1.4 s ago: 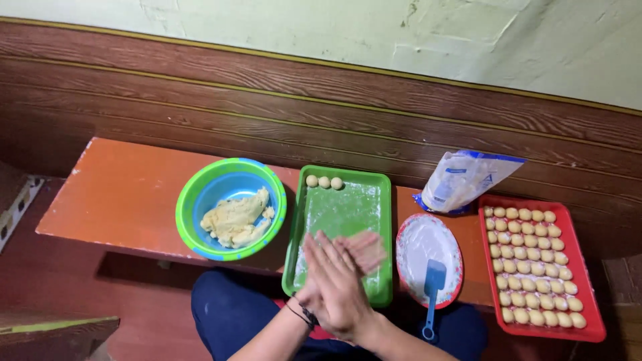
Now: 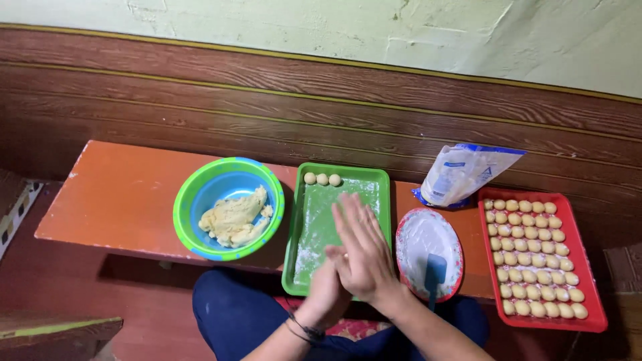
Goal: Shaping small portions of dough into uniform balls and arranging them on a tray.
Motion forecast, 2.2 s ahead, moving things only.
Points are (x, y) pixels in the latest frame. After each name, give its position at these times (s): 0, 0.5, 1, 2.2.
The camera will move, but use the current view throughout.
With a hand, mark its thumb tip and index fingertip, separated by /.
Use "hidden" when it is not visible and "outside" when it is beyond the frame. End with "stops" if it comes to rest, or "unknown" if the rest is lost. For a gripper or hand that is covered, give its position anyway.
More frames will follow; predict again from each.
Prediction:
left hand: (329, 253)/(352, 244) (336, 246)/(357, 246) (337, 249)/(361, 249) (326, 230)/(357, 224)

